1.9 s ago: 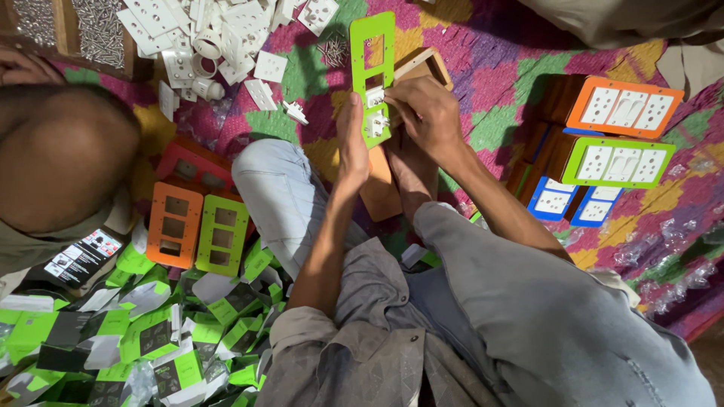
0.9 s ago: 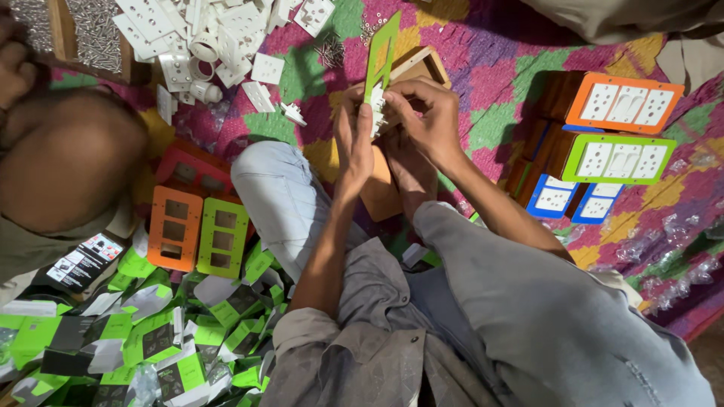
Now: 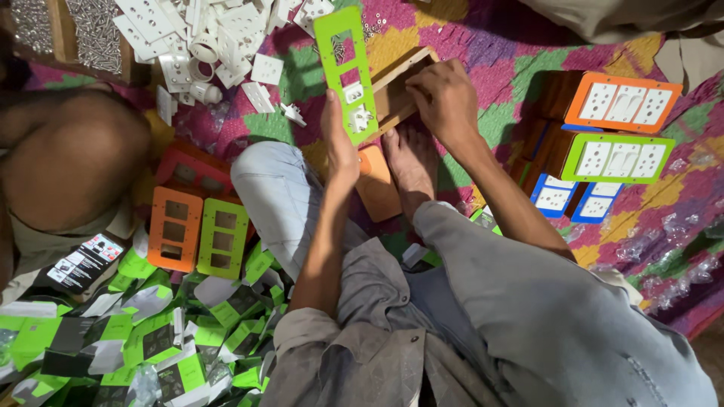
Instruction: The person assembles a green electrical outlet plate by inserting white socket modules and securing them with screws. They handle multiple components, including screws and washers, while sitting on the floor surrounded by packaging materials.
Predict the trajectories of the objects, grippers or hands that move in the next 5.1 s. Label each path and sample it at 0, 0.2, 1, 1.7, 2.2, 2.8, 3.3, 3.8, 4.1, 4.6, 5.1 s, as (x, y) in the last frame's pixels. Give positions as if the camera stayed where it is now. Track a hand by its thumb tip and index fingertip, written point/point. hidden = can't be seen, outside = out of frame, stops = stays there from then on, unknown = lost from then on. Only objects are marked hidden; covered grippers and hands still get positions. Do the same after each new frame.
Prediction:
green outlet plate with white modules: (346, 77) (342, 77) (344, 83) (299, 107) (306, 105) (297, 101) (308, 98) (306, 111) (282, 124) (306, 127) (318, 120)
small metal screw: hidden hidden hidden hidden hidden hidden hidden hidden (329, 146) (316, 152) hidden
left hand: (327, 94)/(352, 84) (321, 95)/(347, 82) (324, 104)/(348, 90) (275, 126)/(320, 103) (281, 125)/(314, 105) (277, 125)/(306, 100) (288, 125)/(308, 104) (304, 125)/(315, 124) (293, 130)/(304, 146) (322, 144)/(331, 157) (310, 124)/(327, 138)
right hand: (414, 91)/(413, 82) (412, 94)/(411, 88) (365, 95)/(366, 83) (336, 96)/(322, 104) (336, 112)/(335, 106) (346, 49)/(345, 41) (337, 34)/(341, 25) (350, 79)/(349, 74) (344, 136)/(333, 135) (323, 141)/(319, 141) (329, 133)/(333, 131)

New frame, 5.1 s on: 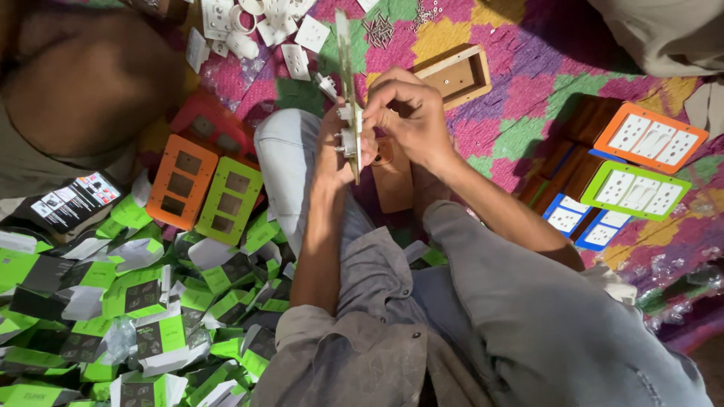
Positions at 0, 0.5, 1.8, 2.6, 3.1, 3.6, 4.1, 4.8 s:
green outlet plate with white modules: (350, 98) (357, 88) (361, 104) (353, 85) (353, 87) (352, 92) (332, 98) (339, 94)
left hand: (336, 101)/(352, 119) (340, 101)/(358, 97) (361, 128)/(365, 138) (334, 86)/(329, 60) (337, 92)/(371, 86) (336, 94)/(391, 90) (331, 97)/(364, 94) (333, 92)/(370, 92)
right hand: (363, 113)/(368, 112) (382, 104)/(381, 104) (367, 137)/(371, 126) (383, 109)/(379, 103) (391, 108)/(384, 103) (390, 106)/(405, 104) (446, 89)/(449, 79) (439, 88)/(439, 79)

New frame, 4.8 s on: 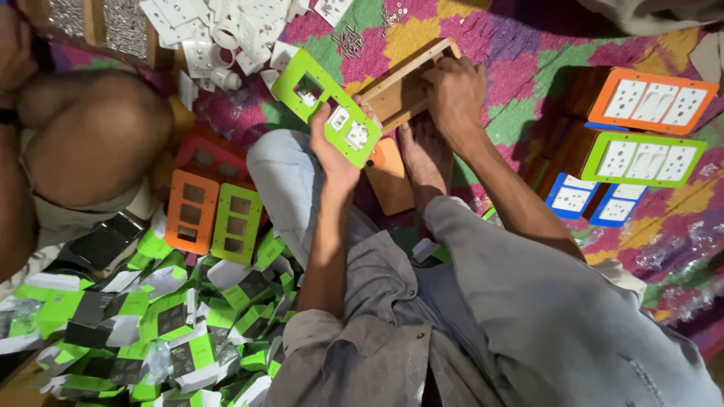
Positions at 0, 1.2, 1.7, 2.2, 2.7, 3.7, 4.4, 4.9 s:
green outlet plate with white modules: (327, 107) (348, 110) (349, 111) (354, 109) stops
left hand: (321, 106)/(357, 100) (342, 105)/(366, 102) (342, 105)/(368, 104) (350, 102)/(367, 109) (357, 104)/(369, 106) (347, 104)/(374, 108) stops
right hand: (427, 85)/(426, 76) (378, 114)/(374, 106) (376, 116)/(374, 107) (378, 113)/(377, 113) (381, 112)/(378, 110) (380, 121)/(374, 111) (381, 119)/(377, 110) (378, 122)/(384, 114)

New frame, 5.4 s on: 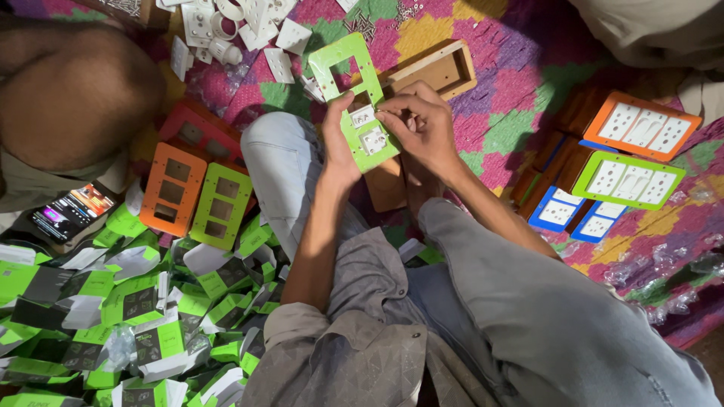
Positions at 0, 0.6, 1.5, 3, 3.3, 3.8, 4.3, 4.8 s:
green outlet plate with white modules: (354, 103) (354, 103) (354, 103) (340, 101) (340, 100) (340, 100) (338, 98) (329, 96)
left hand: (347, 94)/(368, 105) (347, 96)/(368, 104) (346, 98)/(378, 101) (330, 92)/(364, 88) (329, 91)/(362, 86) (330, 94)/(366, 89) (327, 92)/(363, 88) (329, 92)/(343, 78)
right hand: (381, 118)/(384, 105) (381, 117)/(384, 108) (381, 118)/(385, 110) (373, 143)/(383, 111) (372, 141)/(383, 116) (373, 142)/(380, 112) (372, 143)/(377, 106) (361, 158)/(364, 109)

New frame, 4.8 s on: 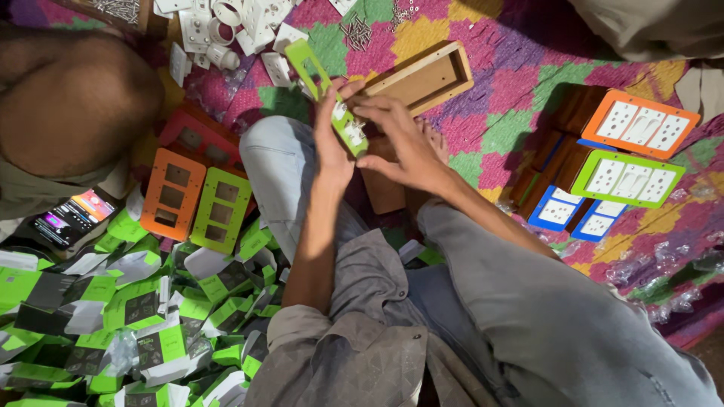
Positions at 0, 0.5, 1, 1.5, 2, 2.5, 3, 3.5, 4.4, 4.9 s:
green outlet plate with white modules: (327, 99) (348, 75) (284, 72) (286, 70) (314, 69) (335, 70) (351, 77) (345, 81) (353, 82) (340, 75)
left hand: (327, 95)/(341, 81) (353, 97)/(337, 74) (287, 85)/(276, 70) (296, 89)/(281, 74) (324, 89)/(307, 70) (346, 95)/(328, 73) (356, 100)/(343, 78) (350, 99)/(338, 78) (349, 101)/(344, 78) (341, 95)/(330, 75)
right hand: (360, 161)/(362, 111) (380, 115)/(371, 92) (390, 77)/(388, 65) (342, 84)/(346, 73) (373, 86)/(371, 78) (365, 92)/(365, 82) (365, 100)/(371, 94) (368, 103)/(372, 98) (371, 101)/(379, 95) (371, 97)/(365, 79)

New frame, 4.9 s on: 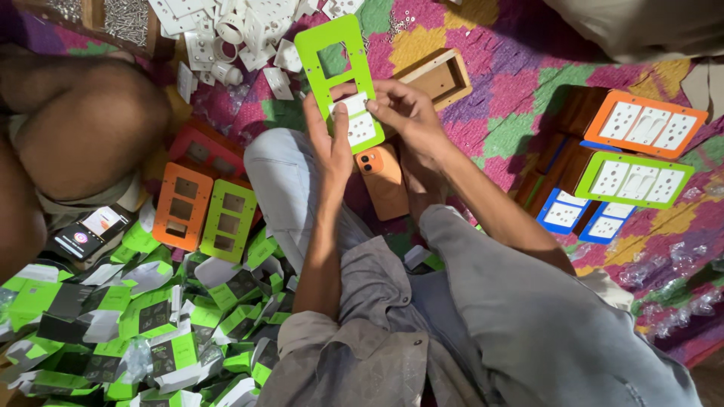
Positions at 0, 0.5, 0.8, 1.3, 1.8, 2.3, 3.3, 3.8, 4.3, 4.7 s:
green outlet plate with white modules: (340, 86) (346, 90) (342, 83) (382, 115) (402, 117) (327, 95) (340, 96) (344, 98) stops
left hand: (342, 105)/(331, 86) (348, 112)/(334, 91) (348, 102)/(304, 76) (402, 149)/(390, 99) (406, 149)/(388, 112) (300, 101)/(335, 82) (308, 92)/(360, 83) (309, 89)/(359, 89) (309, 94)/(361, 93) (311, 95)/(358, 88)
right hand: (371, 106)/(365, 89) (372, 109)/(369, 97) (383, 109)/(378, 100) (419, 96)/(415, 91) (421, 61)/(422, 65) (397, 19)/(385, 13) (368, 90)/(362, 81) (363, 94)/(360, 84) (365, 95)/(365, 83) (366, 96)/(367, 84)

